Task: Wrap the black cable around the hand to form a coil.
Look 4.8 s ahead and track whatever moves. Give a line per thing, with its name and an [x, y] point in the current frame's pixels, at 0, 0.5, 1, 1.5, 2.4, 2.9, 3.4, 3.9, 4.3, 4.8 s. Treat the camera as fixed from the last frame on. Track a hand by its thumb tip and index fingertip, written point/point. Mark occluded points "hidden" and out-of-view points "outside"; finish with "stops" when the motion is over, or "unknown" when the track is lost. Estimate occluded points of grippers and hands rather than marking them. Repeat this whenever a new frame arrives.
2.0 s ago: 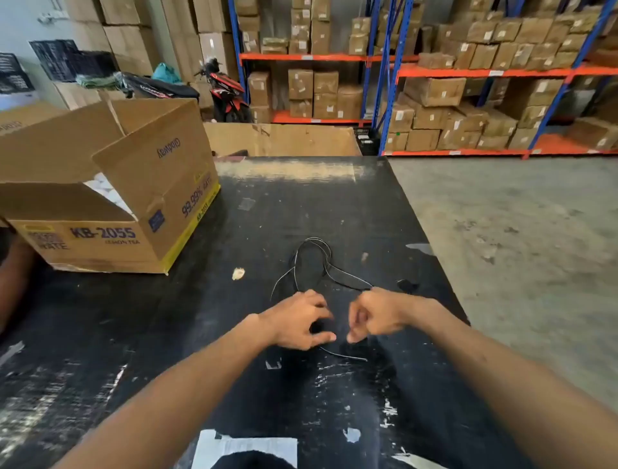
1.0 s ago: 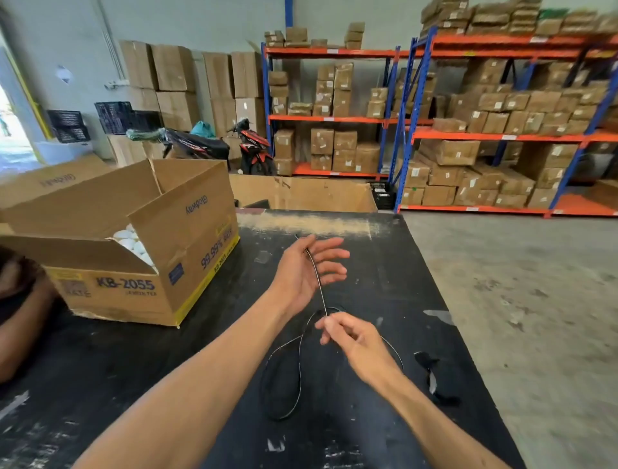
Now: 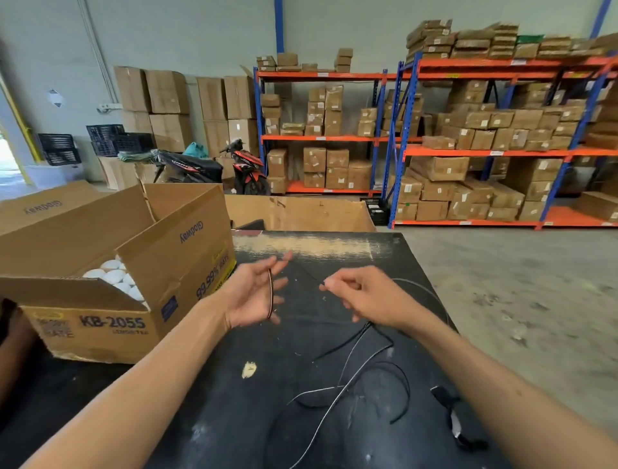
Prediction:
black cable: [343, 358] [318, 309] [334, 320] [299, 267] [296, 259] [308, 308] [299, 279] [289, 265] [297, 243] [284, 287]
left hand: [280, 258]/[300, 254] [281, 173]/[305, 156] [300, 280]/[319, 290] [269, 189]/[295, 171] [277, 191]/[300, 176] [308, 293]/[317, 305] [304, 241]/[325, 252] [295, 227]/[318, 243] [298, 204]/[323, 195] [286, 258]/[307, 263]
right hand: [327, 281]/[321, 292] [319, 332]/[315, 356] [334, 278]/[342, 300] [303, 328]/[300, 357] [309, 348]/[300, 361] [340, 291]/[337, 289] [324, 331]/[325, 331] [311, 316]/[322, 337] [317, 317]/[319, 354] [329, 272]/[327, 299]

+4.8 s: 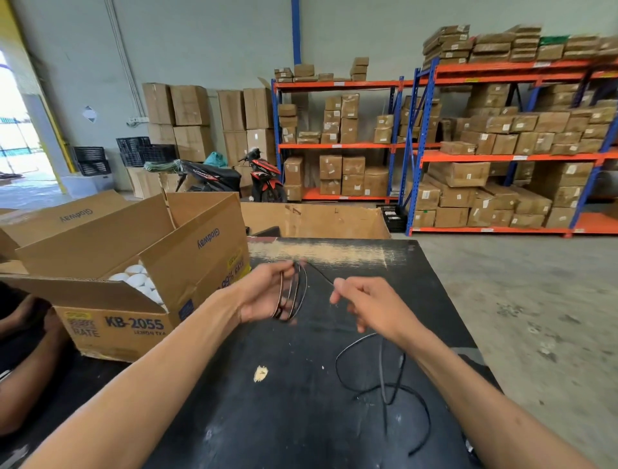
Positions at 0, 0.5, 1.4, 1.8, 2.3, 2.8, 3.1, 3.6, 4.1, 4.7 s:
black cable: [294, 292] [307, 314] [307, 337] [295, 276] [315, 319] [304, 247] [316, 295] [311, 279] [322, 269] [325, 286]
left hand: [296, 264]/[316, 269] [325, 276]/[355, 284] [331, 305]/[356, 322] [298, 248]/[317, 255] [337, 284]/[365, 298] [292, 223]/[314, 219] [329, 261]/[358, 265] [301, 251]/[321, 254] [310, 243]/[323, 265] [308, 251]/[306, 294]
right hand: [337, 279]/[335, 305] [333, 310]/[354, 331] [332, 311]/[356, 325] [320, 328]/[326, 352] [350, 296]/[361, 322] [333, 303]/[324, 337] [342, 293]/[352, 320] [335, 289]/[327, 309] [340, 297]/[340, 307] [349, 283]/[335, 283]

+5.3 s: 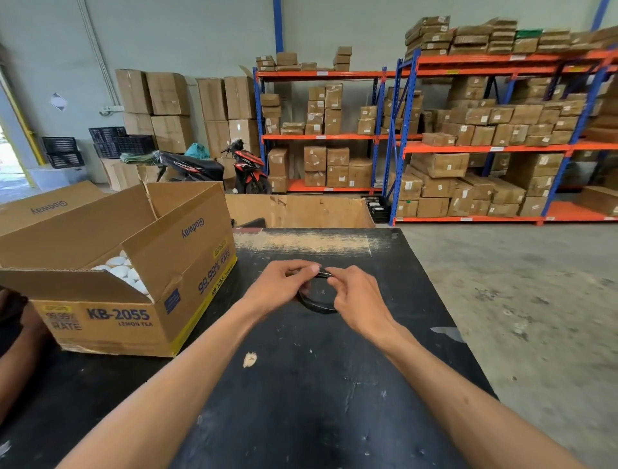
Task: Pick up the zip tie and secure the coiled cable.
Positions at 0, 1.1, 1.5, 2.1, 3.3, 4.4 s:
black cable: [317, 291] [397, 324] [396, 348] [400, 337] [397, 311] [400, 302]
black tie strap: [454, 414] [454, 414] [443, 393] [430, 369] [400, 294] [406, 276]
left hand: [317, 264]/[320, 264] [385, 304]/[391, 302] [383, 328]/[391, 333] [388, 320]/[393, 325] [392, 292]/[404, 289] [391, 287]/[399, 279]
right hand: [335, 280]/[323, 278] [422, 302]/[419, 309] [446, 408]/[458, 412] [425, 380]/[440, 393] [408, 301]/[408, 296] [406, 280]/[409, 283]

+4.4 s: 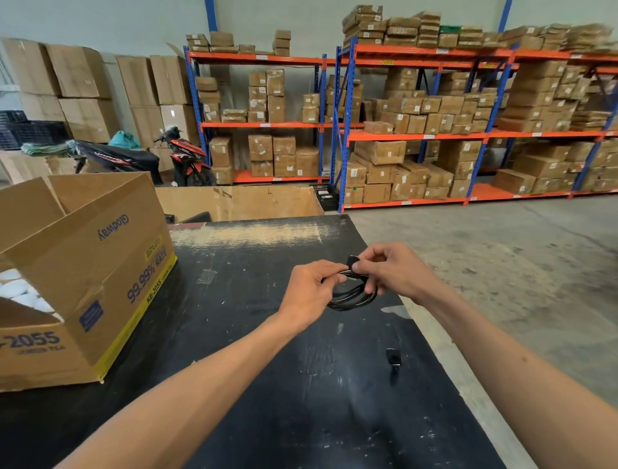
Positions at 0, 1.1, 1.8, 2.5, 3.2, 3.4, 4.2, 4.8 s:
black cable: [351, 289] [342, 274] [347, 289] [344, 309] [335, 315] [334, 308] [330, 289] [355, 291]
black tie strap: [353, 263] [365, 270] [346, 263] [372, 317] [357, 322] [353, 313] [351, 289] hidden
black tie strap: [394, 360] [394, 360] [394, 360] [394, 360] [368, 321] [368, 313] [368, 279] [350, 271]
left hand: [341, 275]/[348, 266] [336, 263]/[339, 263] [339, 273]/[341, 266] [335, 290]/[339, 283] [325, 297]/[328, 290] [323, 288]/[325, 283] [316, 273]/[319, 268] [350, 269]/[349, 258]
right hand: [355, 266]/[358, 269] [367, 274]/[363, 267] [352, 266]/[345, 257] [362, 283]/[357, 280] [368, 317]/[371, 316] [352, 314]/[356, 303] [359, 289]/[363, 277] [359, 284]/[353, 280]

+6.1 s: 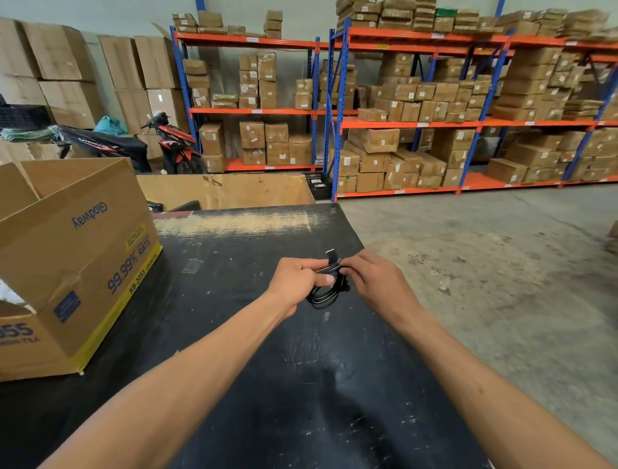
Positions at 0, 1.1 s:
black cable: [325, 287] [341, 295]
black tie strap: [332, 258] [354, 293]
left hand: [332, 282]/[329, 262] [329, 299]/[337, 285]
right hand: [344, 269]/[341, 265] [358, 278]/[358, 285]

